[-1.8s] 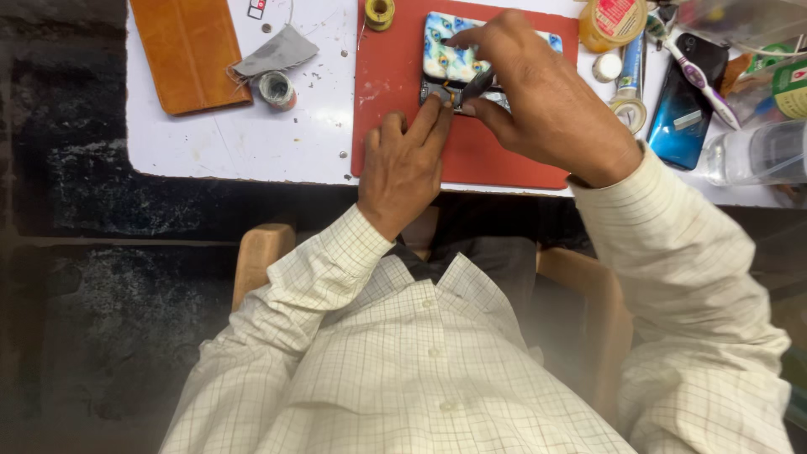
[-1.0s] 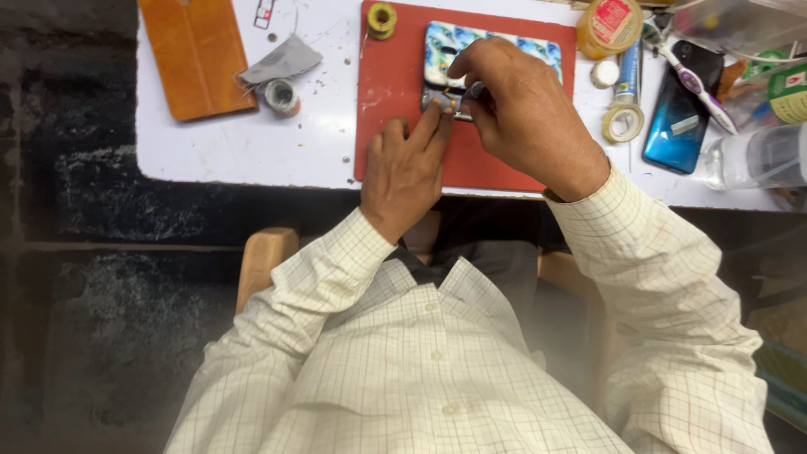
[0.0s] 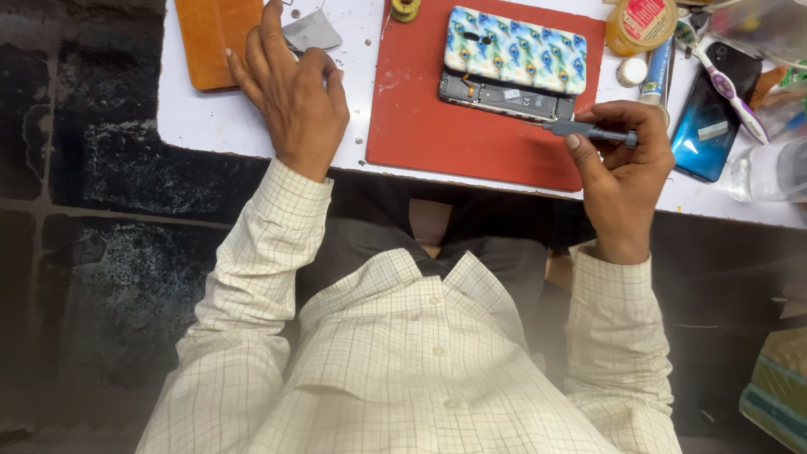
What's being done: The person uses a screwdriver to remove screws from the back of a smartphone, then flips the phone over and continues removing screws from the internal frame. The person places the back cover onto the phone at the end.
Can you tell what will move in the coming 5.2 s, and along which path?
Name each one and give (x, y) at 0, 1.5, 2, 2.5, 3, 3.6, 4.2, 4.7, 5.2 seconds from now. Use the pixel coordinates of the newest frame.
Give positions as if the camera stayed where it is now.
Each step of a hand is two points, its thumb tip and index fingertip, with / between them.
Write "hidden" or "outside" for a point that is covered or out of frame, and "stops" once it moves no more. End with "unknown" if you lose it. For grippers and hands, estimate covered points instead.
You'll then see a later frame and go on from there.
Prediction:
grey precision screwdriver: (585, 131) (595, 136) (559, 129) (530, 126) (538, 111) (548, 89) (482, 59) (476, 58) (465, 55)
left hand: (334, 74)/(324, 80) (318, 51)/(311, 58) (421, 111)/(402, 99) (445, 112)/(428, 103) (453, 106)/(434, 100) (439, 109)/(422, 92) (441, 143)/(436, 122) stops
right hand: (568, 134)/(599, 119) (579, 138)/(610, 126) (552, 135)/(612, 109) (524, 134)/(574, 120) (527, 121)/(604, 110) (530, 96)/(619, 84) (473, 76)/(512, 32) (469, 75)/(499, 28) (453, 76)/(481, 26)

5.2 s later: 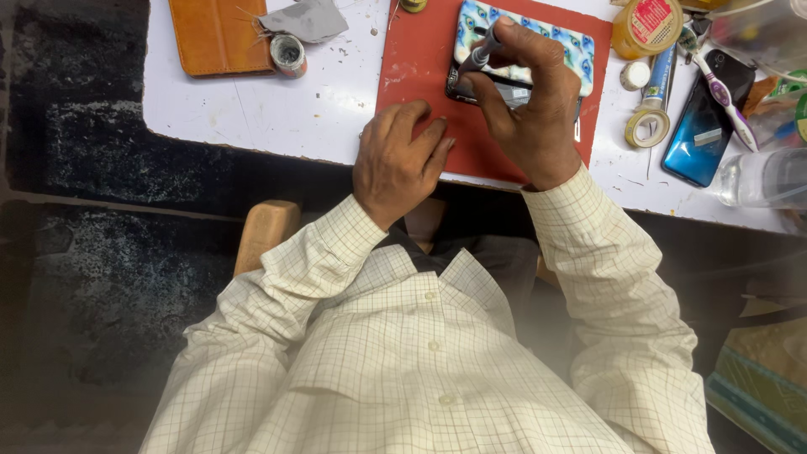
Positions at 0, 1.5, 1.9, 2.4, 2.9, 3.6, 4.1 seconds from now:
grey precision screwdriver: (482, 53) (482, 52) (486, 49) (479, 50) (479, 48) (482, 49) (606, 89)
flat grey pouch: (308, 20) (308, 20) (308, 20) (333, 3) outside outside (314, 8)
left hand: (448, 143)/(442, 122) (450, 141)/(443, 121) (438, 131)/(433, 117) (355, 44)/(341, 36) (333, 37)/(334, 41) (340, 26)/(335, 27) (382, 85)/(361, 83)
right hand: (466, 74)/(503, 25) (467, 80)/(507, 28) (470, 77)/(517, 21) (477, 69)/(499, 21) (467, 65)/(499, 15) (472, 73)/(510, 19) (581, 95)/(670, 81)

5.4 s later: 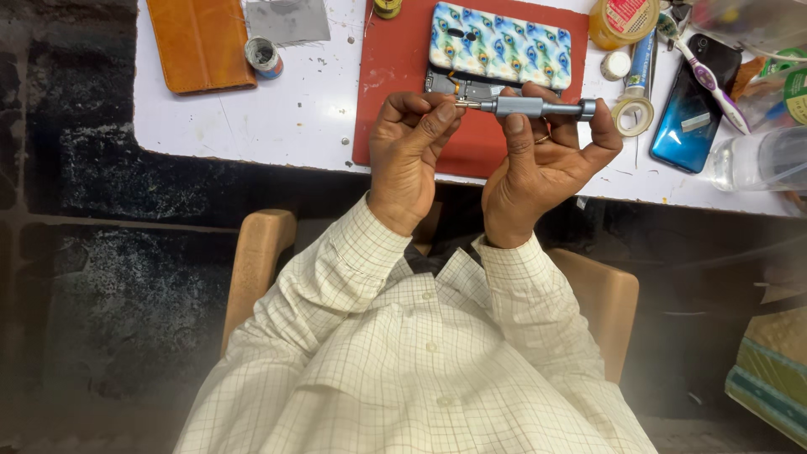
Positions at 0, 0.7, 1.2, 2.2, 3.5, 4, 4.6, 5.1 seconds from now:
grey precision screwdriver: (530, 107) (519, 110) (507, 45) (467, 41) (452, 37) (450, 38) (449, 30) (457, 34)
left hand: (442, 110)/(424, 104) (446, 110)/(428, 99) (433, 125)/(426, 107) (431, 125)/(423, 110) stops
right hand: (512, 117)/(593, 105) (507, 119)/(580, 109) (493, 62)/(560, 23) (458, 60)/(497, 14) (445, 59)/(477, 14) (450, 49)/(470, 11) (456, 35)/outside (437, 49)/outside

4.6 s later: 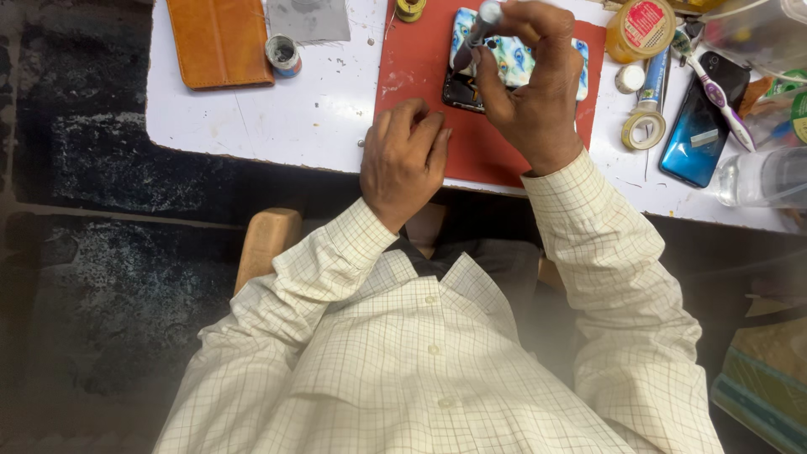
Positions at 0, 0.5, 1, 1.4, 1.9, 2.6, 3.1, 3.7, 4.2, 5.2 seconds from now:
grey precision screwdriver: (474, 38) (481, 42) (482, 37) (477, 31) (477, 34) (488, 32) (484, 33) (480, 32) (535, 47) (529, 95)
left hand: (446, 131)/(440, 117) (442, 133)/(436, 124) (338, 78)/(329, 69) (344, 68)/(336, 66) (339, 65)/(336, 72) (341, 80)/(336, 81) (365, 84)/(363, 78) (416, 108)/(402, 86) (431, 101)/(414, 73) (455, 113)/(441, 86)
right hand: (479, 43)/(508, 8) (459, 56)/(489, 1) (465, 54)/(494, 4) (460, 58)/(492, 3) (461, 54)/(490, 5) (474, 49)/outside (466, 53)/outside (459, 52)/(492, 1) (509, 64)/(574, 35) (513, 105)/(596, 73)

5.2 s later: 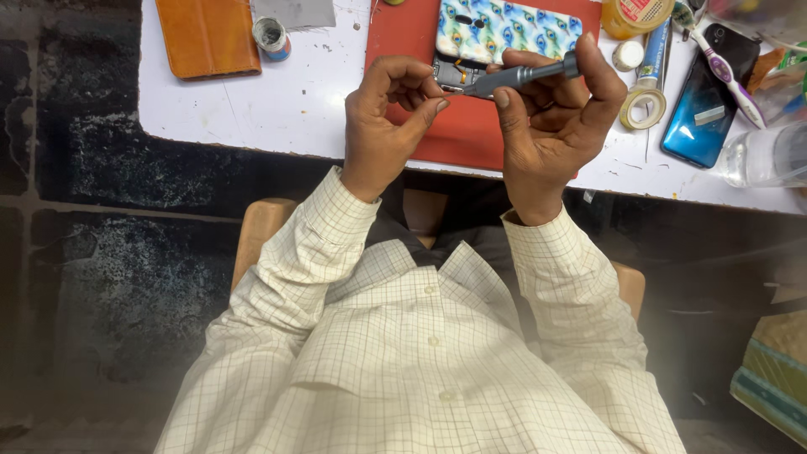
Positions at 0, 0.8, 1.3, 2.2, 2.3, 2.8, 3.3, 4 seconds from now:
grey precision screwdriver: (514, 77) (593, 80) (643, 93) (674, 48) (628, 34) (511, 31) (505, 29) (496, 25)
blue and white patterned phone back cover: (508, 33) (509, 41) (513, 43) (521, 132) (519, 134) (507, 128) stops
left hand: (444, 100)/(426, 72) (464, 58)/outside (459, 86)/(457, 10) (467, 144)/(461, 125) (467, 150)/(454, 129) stops
right hand: (500, 88)/(582, 49) (570, 87)/(665, 66) (627, 97)/(729, 89) (629, 68)/(758, 40) (596, 55)/(709, 5) (501, 49)/outside (495, 50)/outside (485, 47)/outside

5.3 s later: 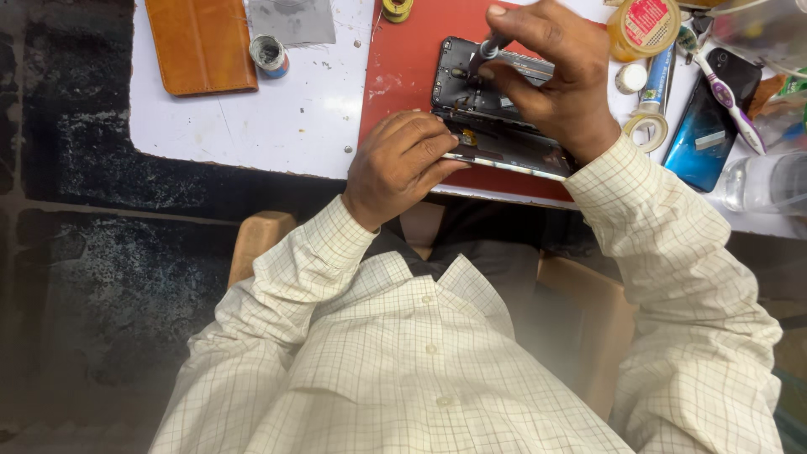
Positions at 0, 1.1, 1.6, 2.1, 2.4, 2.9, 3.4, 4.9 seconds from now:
grey precision screwdriver: (489, 49) (478, 63) (524, 58) (543, 34) (559, 15) (395, 57) (385, 64) hidden
blue and white patterned phone back cover: (503, 150) (500, 154) (507, 154) (506, 161) (505, 162) (502, 168) (500, 168) (509, 163)
opened smartphone with exposed frame: (498, 83) (498, 83) (501, 95) (498, 100) (489, 115) stops
left hand: (467, 166)/(451, 143) (456, 169)/(444, 138) (452, 166)/(447, 142) (448, 173)/(445, 153) (453, 174)/(448, 143) (456, 177)/(458, 150) (458, 180)/(458, 153) (460, 170)/(456, 147)
right hand: (480, 69)/(493, 13) (474, 83)/(471, 30) (502, 107)/(510, 58) (499, 127)/(500, 66) (523, 37)/(511, 29) (389, 72)/(377, 48) (385, 77)/(370, 53) (519, 72)/(478, 33)

